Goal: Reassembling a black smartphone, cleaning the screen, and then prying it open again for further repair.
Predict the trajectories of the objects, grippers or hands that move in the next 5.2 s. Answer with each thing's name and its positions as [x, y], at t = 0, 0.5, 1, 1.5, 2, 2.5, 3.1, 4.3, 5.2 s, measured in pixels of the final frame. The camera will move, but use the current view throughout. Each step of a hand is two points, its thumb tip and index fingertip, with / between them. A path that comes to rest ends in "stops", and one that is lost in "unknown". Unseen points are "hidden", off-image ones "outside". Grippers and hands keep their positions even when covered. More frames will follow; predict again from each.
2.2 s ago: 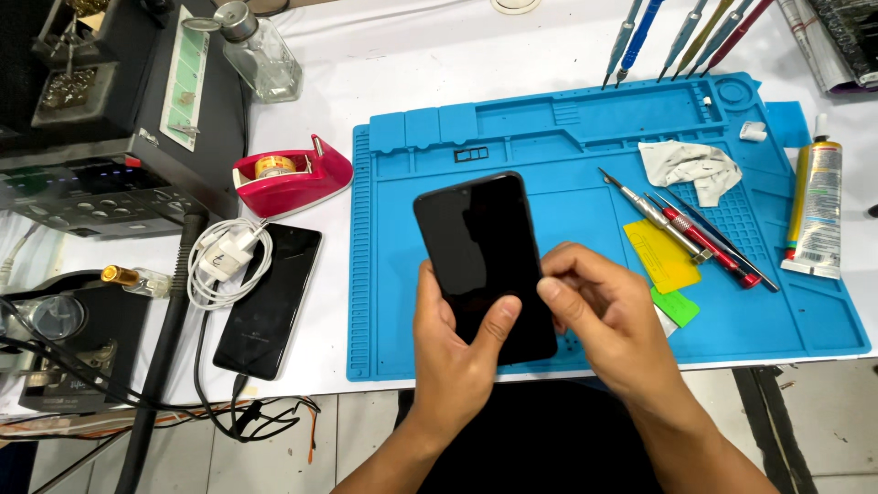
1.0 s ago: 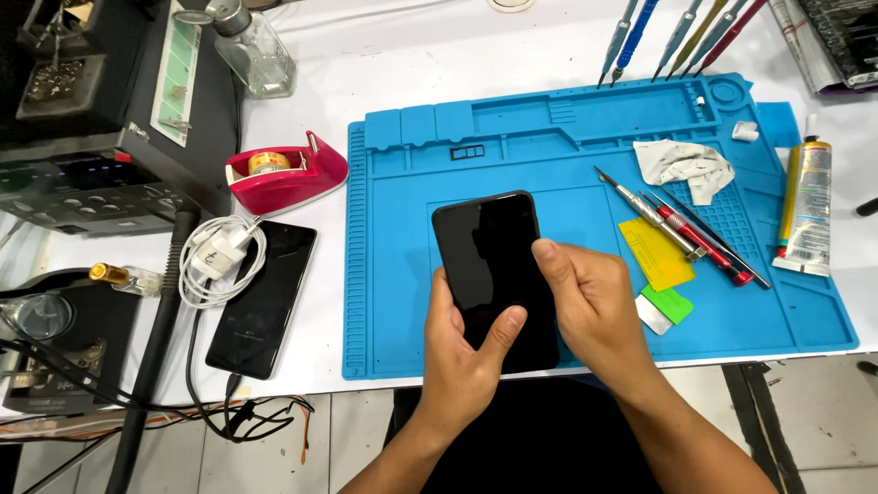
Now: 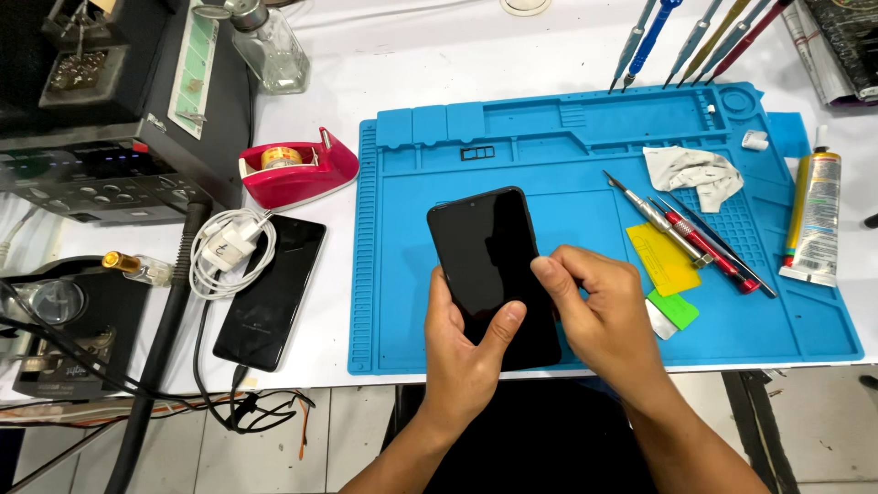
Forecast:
black smartphone with notched screen: [494, 280] [497, 283] [497, 283] [497, 279] [486, 275] [482, 275] [506, 282] [517, 340] [510, 340]
left hand: [519, 301]/[485, 252] [523, 303]/[491, 259] [524, 303]/[491, 259] [522, 300]/[491, 257] [510, 294]/[478, 254] [504, 294]/[474, 251] [512, 293]/[508, 261] [520, 314]/[509, 285] [513, 314]/[500, 283]
right hand: [536, 260]/[564, 307] [543, 255]/[562, 312] [544, 263]/[568, 316] [544, 273]/[563, 316] [537, 288]/[542, 312] [535, 292]/[542, 318] [555, 289]/[543, 255] [561, 283]/[575, 328] [546, 279]/[564, 324]

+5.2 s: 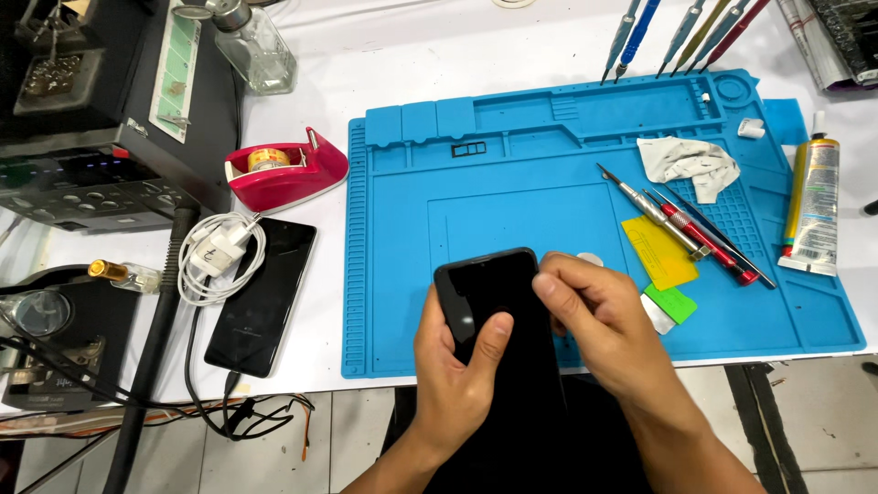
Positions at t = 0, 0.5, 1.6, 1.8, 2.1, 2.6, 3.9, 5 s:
black smartphone with notched screen: [502, 340] [504, 334] [507, 341] [511, 348] [507, 345] [509, 348] [506, 343] [495, 319]
left hand: [503, 314]/[490, 283] [505, 302]/[496, 273] [510, 312]/[499, 288] [516, 319]/[505, 282] [512, 318]/[500, 286] [515, 321]/[502, 288] [509, 314]/[500, 284] [493, 294]/[483, 271]
right hand: [537, 278]/[557, 322] [541, 275]/[555, 308] [545, 294]/[548, 304] [545, 251]/[576, 310] [546, 281]/[563, 318] [551, 270]/[568, 312] [548, 319]/[532, 299] [549, 326]/[529, 277]

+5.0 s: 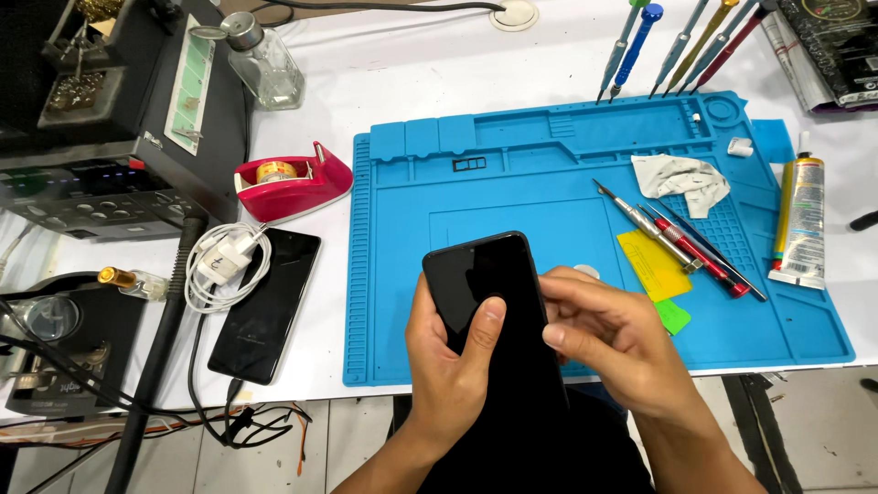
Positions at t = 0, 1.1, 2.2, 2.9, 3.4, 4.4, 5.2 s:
black smartphone with notched screen: [495, 327] [500, 338] [500, 344] [492, 335] [491, 331] [510, 347] [457, 304]
left hand: [493, 301]/[484, 280] [504, 315]/[490, 289] [504, 318]/[491, 291] [495, 309]/[481, 286] [490, 305]/[478, 281] [516, 318]/[506, 288] [452, 276]/[435, 245]
right hand: [547, 333]/[528, 286] [547, 304]/[554, 337] [545, 303]/[555, 336] [543, 328]/[523, 305] [540, 335]/[515, 305] [647, 276]/[563, 281] [541, 335]/[516, 294]

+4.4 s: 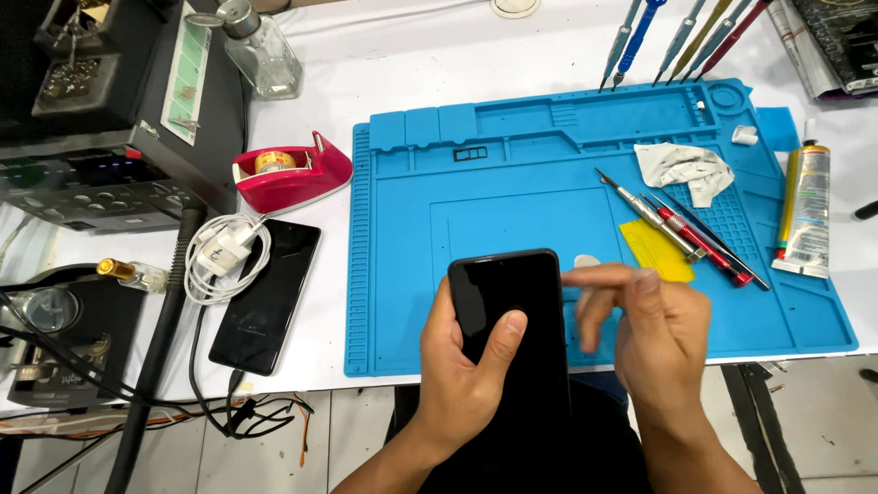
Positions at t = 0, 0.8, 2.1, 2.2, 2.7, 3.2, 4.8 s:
black smartphone with notched screen: [510, 340] [457, 297] [462, 295] [476, 297] [473, 292] [480, 293] [440, 301]
left hand: [516, 311]/[506, 282] [452, 269]/[435, 238] [457, 274]/[426, 237] [477, 280]/[454, 258] [469, 269]/[448, 248] [478, 272]/[459, 251] [426, 274]/[401, 241]
right hand: [648, 268]/[563, 274] [541, 328]/[516, 287] [538, 336]/[517, 334] [542, 310]/[549, 348] [537, 302]/[552, 337] [541, 305]/[558, 343] [712, 207]/[685, 145]

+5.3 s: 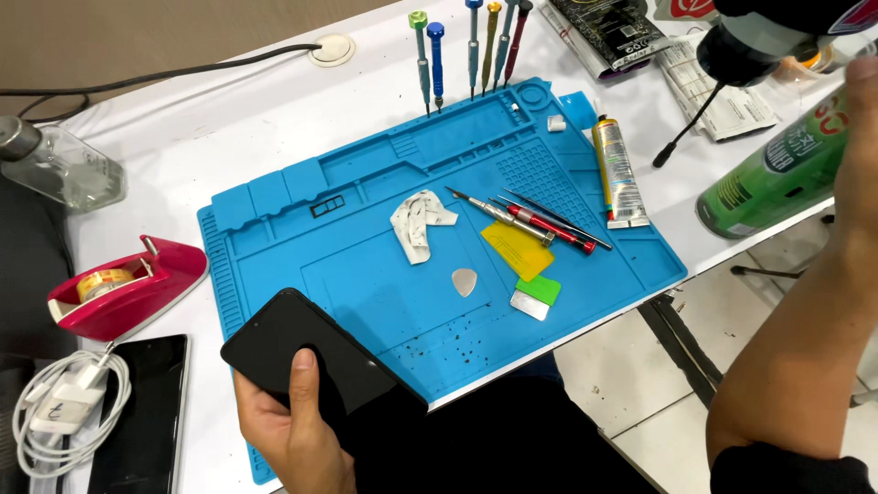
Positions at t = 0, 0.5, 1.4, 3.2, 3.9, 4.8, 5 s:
black smartphone with notched screen: [327, 368] [327, 373] [312, 374] [337, 363] [339, 345] [311, 359] [341, 365]
crumpled white cloth: [418, 222] [418, 222] [418, 222] [418, 222] [436, 352] [424, 377] [388, 321]
green cleaner spray can: [785, 172] [700, 402] [519, 280] [629, 262] stops
left hand: [299, 352]/[267, 325] [299, 352]/[269, 321] [290, 355]/[271, 329] [323, 354]/[313, 323] [340, 339]/[321, 300] [312, 356]/[271, 318] [356, 372]/[328, 331]
right hand: [862, 66]/[861, 73] [617, 272]/[637, 180] [431, 233]/[417, 183] [498, 220]/[454, 200] [431, 347]/[424, 342] [414, 376]/[419, 375] [386, 330]/[397, 329]

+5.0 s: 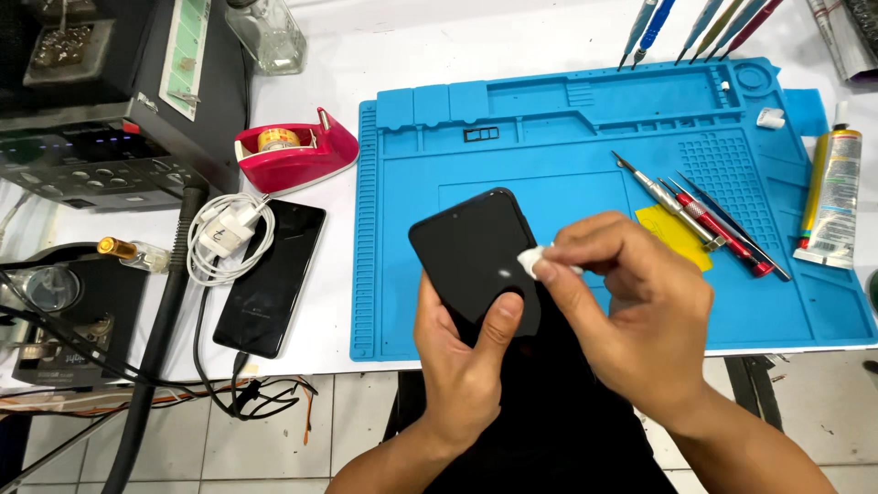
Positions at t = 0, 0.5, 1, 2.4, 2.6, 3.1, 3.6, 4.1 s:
black smartphone with notched screen: [487, 281] [502, 299] [490, 305] [532, 330] [532, 328] [526, 320] [550, 332] [540, 362]
crumpled white cloth: [535, 259] [524, 230] [515, 236] [626, 243] [594, 260] [581, 237] [557, 280] [528, 295]
left hand: [507, 293]/[478, 246] [525, 309]/[484, 247] [514, 315]/[475, 251] [559, 335]/[536, 268] [559, 334]/[538, 267] [552, 314]/[522, 259] [573, 350]/[552, 305] [569, 360]/[552, 310]
right hand: [541, 265]/[554, 268] [537, 237]/[550, 241] [526, 235]/[542, 244] [649, 245]/[622, 220] [597, 260]/[599, 243] [577, 240]/[578, 242] [536, 307]/[531, 298] [541, 316]/[531, 318]

